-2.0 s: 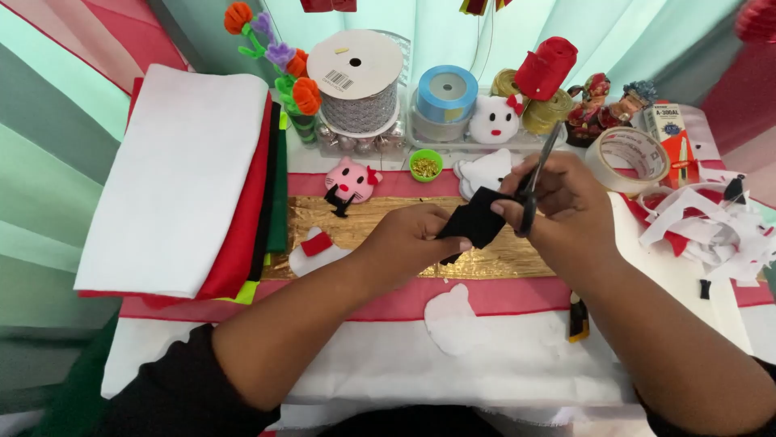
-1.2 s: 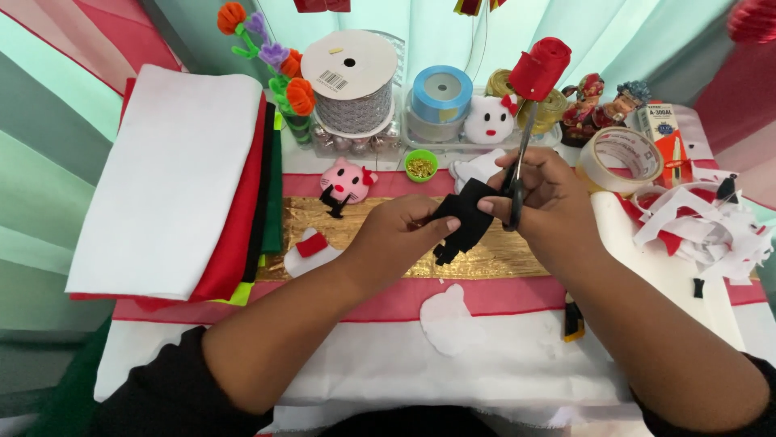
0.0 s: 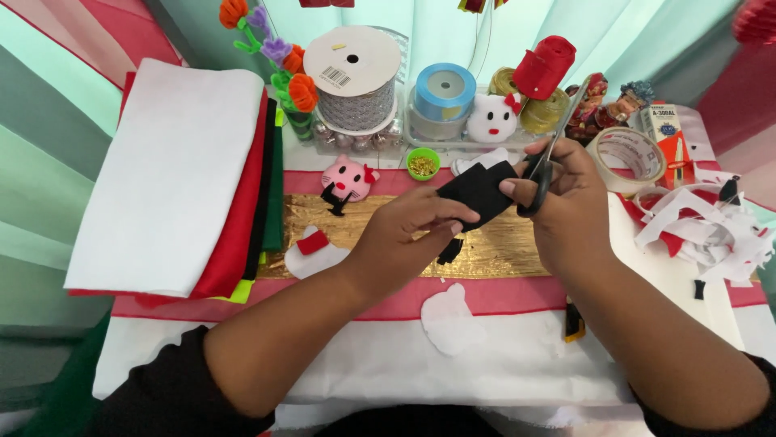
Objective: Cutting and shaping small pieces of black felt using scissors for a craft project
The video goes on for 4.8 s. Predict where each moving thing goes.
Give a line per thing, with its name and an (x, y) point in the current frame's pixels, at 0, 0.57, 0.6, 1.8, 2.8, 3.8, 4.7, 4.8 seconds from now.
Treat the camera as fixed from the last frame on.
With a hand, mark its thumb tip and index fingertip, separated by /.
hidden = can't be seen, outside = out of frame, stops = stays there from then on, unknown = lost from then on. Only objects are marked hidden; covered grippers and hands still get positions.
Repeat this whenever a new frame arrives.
black-handled scissors: (546, 158) (636, 133) (646, 130) (468, 227) stops
larger black felt piece: (478, 194) (416, 131) (415, 129) (458, 164) stops
left hand: (460, 228)/(475, 215) (396, 159)/(393, 118) (392, 156)/(387, 114) (429, 191)/(429, 144) (429, 199)/(423, 143) (429, 202)/(428, 145) (437, 204)/(430, 147) (436, 203)/(429, 147)
right hand: (502, 181)/(533, 150) (598, 147)/(604, 130) (618, 141)/(618, 127) (448, 266)/(452, 237) (445, 260)/(449, 235) (452, 257)/(453, 232) (445, 260)/(447, 235) (444, 261)/(446, 237)

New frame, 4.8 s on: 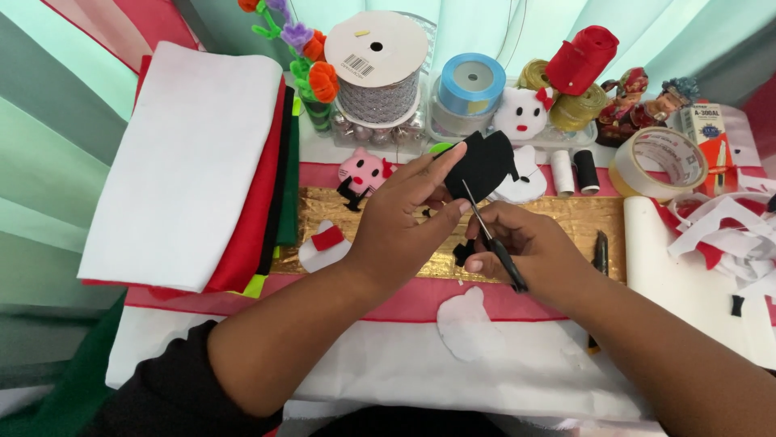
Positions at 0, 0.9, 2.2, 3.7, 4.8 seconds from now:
larger black felt piece: (481, 165) (479, 164) (482, 184) (465, 200) (501, 186)
left hand: (460, 204)/(456, 144) (458, 203)/(454, 142) (431, 212)/(460, 152) (451, 214)/(479, 164) (472, 221)/(473, 163)
right hand: (464, 264)/(467, 239) (464, 262)/(466, 237) (465, 275)/(466, 246) (500, 256)/(464, 256) (464, 261)/(461, 236)

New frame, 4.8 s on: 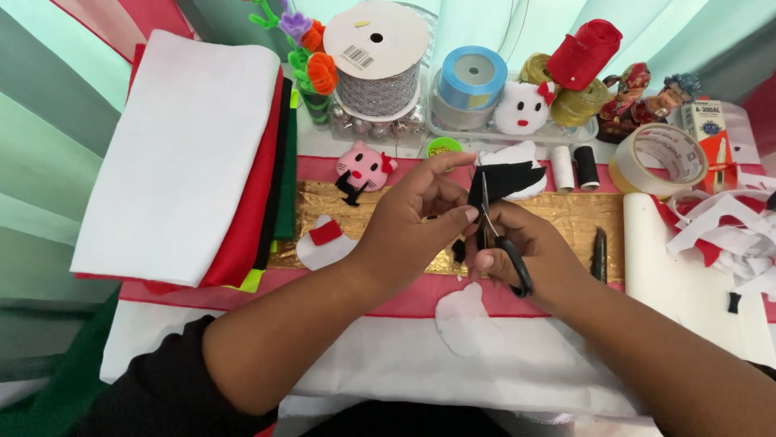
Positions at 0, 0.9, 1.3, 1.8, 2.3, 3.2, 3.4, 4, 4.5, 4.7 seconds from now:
black-handled scissors: (491, 226) (488, 230) (488, 231) (491, 228) (493, 225) (521, 203) (516, 206) (491, 234) stops
larger black felt piece: (502, 181) (499, 183) (497, 186) (490, 186) (485, 183) (451, 200) (444, 204) stops
small black felt snippet: hidden hidden hidden hidden (453, 193) (478, 234) (480, 239) (471, 201) stops
left hand: (472, 217)/(474, 157) (465, 216)/(469, 156) (455, 214)/(461, 152) (445, 204)/(450, 144) (438, 200)/(447, 141) (469, 232)/(481, 176) (472, 242)/(490, 190) (465, 210)/(465, 141) (466, 210)/(474, 153) (466, 209)/(474, 155)
right hand: (464, 256)/(461, 232) (464, 260)/(463, 231) (464, 262)/(467, 234) (469, 263)/(474, 237) (477, 262)/(482, 237) (485, 237)/(495, 202) (481, 238)/(492, 208) (474, 269)/(480, 249) (470, 263)/(479, 243) (470, 264)/(479, 239)

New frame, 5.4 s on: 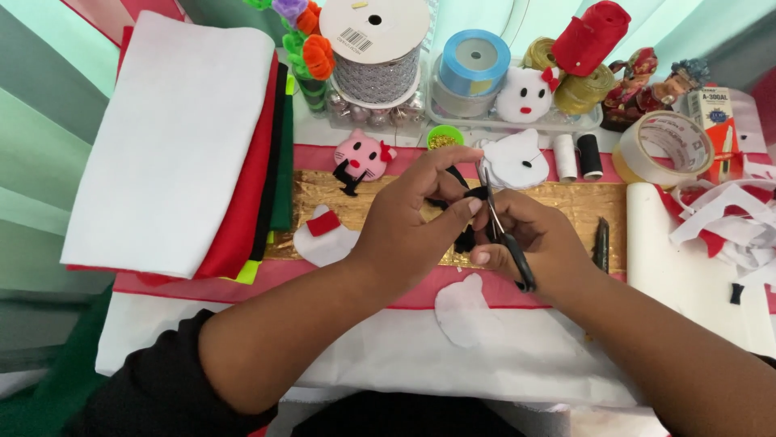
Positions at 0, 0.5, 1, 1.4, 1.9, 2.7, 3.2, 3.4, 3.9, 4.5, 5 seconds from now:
small black felt snippet: (477, 194) (475, 190) (473, 189) (468, 184) (463, 181) (462, 179) (460, 179) (460, 179) (465, 185) (464, 180) (471, 183)
left hand: (473, 203)/(480, 159) (467, 199)/(476, 154) (467, 197)/(475, 154) (459, 188)/(465, 147) (453, 183)/(458, 137) (451, 182)/(456, 134) (451, 182)/(456, 135) (450, 183)/(455, 134) (455, 189)/(459, 138) (453, 184)/(458, 139) (459, 186)/(472, 164)
right hand: (471, 253)/(482, 233) (472, 255)/(481, 230) (468, 250)/(481, 230) (468, 251)/(479, 231) (463, 253)/(477, 235) (464, 254)/(476, 235) (462, 254)/(476, 235) (466, 254)/(475, 234) (471, 254)/(481, 233) (470, 253)/(480, 232) (464, 255)/(473, 250)

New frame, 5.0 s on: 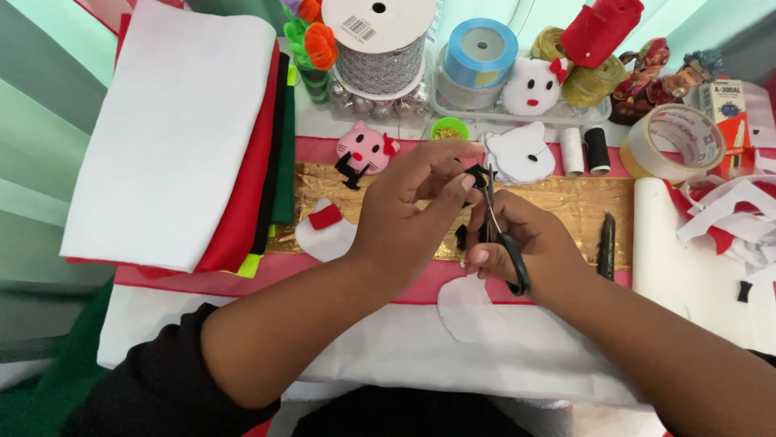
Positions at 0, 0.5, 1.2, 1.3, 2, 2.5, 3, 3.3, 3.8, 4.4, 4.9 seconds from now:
right hand: (468, 250)/(477, 245) (464, 251)/(466, 231) (467, 247)/(472, 228) stops

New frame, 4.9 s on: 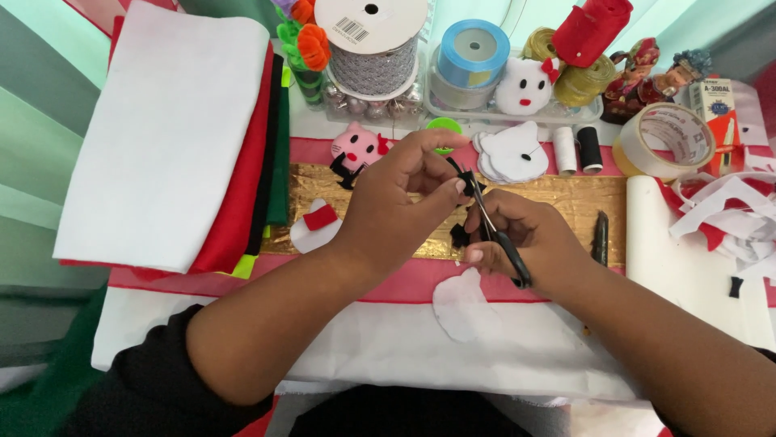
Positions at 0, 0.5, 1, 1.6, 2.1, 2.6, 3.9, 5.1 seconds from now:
black-handled scissors: (489, 222) (525, 193) (509, 204) (522, 193) (519, 194) (543, 177) (483, 219) (483, 218)
small black felt snippet: (467, 182) (466, 187) (476, 228) (483, 216) (478, 215) hidden (473, 182) (469, 184)
left hand: (453, 186)/(463, 143) (450, 190)/(458, 162) (469, 236)/(476, 190) (478, 222)/(489, 177) (465, 220)/(482, 176) (459, 214)/(470, 174) (461, 187)/(455, 147) (466, 196)/(462, 152)
right hand: (461, 255)/(466, 232) (484, 210)/(498, 186) (475, 230)/(486, 200) (484, 217)/(501, 191) (481, 217)/(498, 196) (516, 190)/(528, 174) (454, 246)/(460, 222) (454, 245)/(462, 225)

